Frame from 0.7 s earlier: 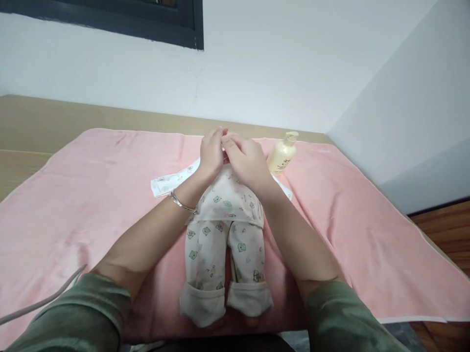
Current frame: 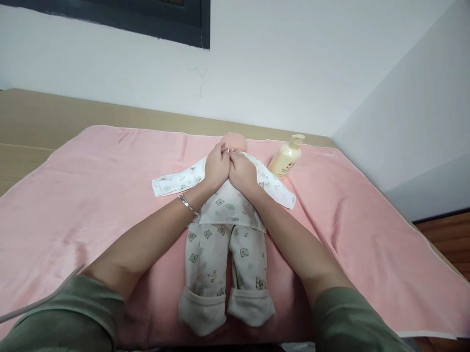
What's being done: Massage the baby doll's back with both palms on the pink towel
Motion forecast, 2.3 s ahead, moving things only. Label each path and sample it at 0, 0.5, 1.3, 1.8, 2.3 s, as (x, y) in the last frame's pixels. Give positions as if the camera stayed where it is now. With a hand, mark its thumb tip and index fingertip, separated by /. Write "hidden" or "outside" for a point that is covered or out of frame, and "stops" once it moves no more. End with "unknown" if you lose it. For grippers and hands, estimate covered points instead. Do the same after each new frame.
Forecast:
left hand: (225, 152)/(227, 143) (221, 161)/(225, 153) stops
right hand: (229, 158)/(223, 155) (230, 167)/(235, 153) (229, 165)/(224, 154) (223, 178)/(220, 163) (223, 174)/(221, 159)

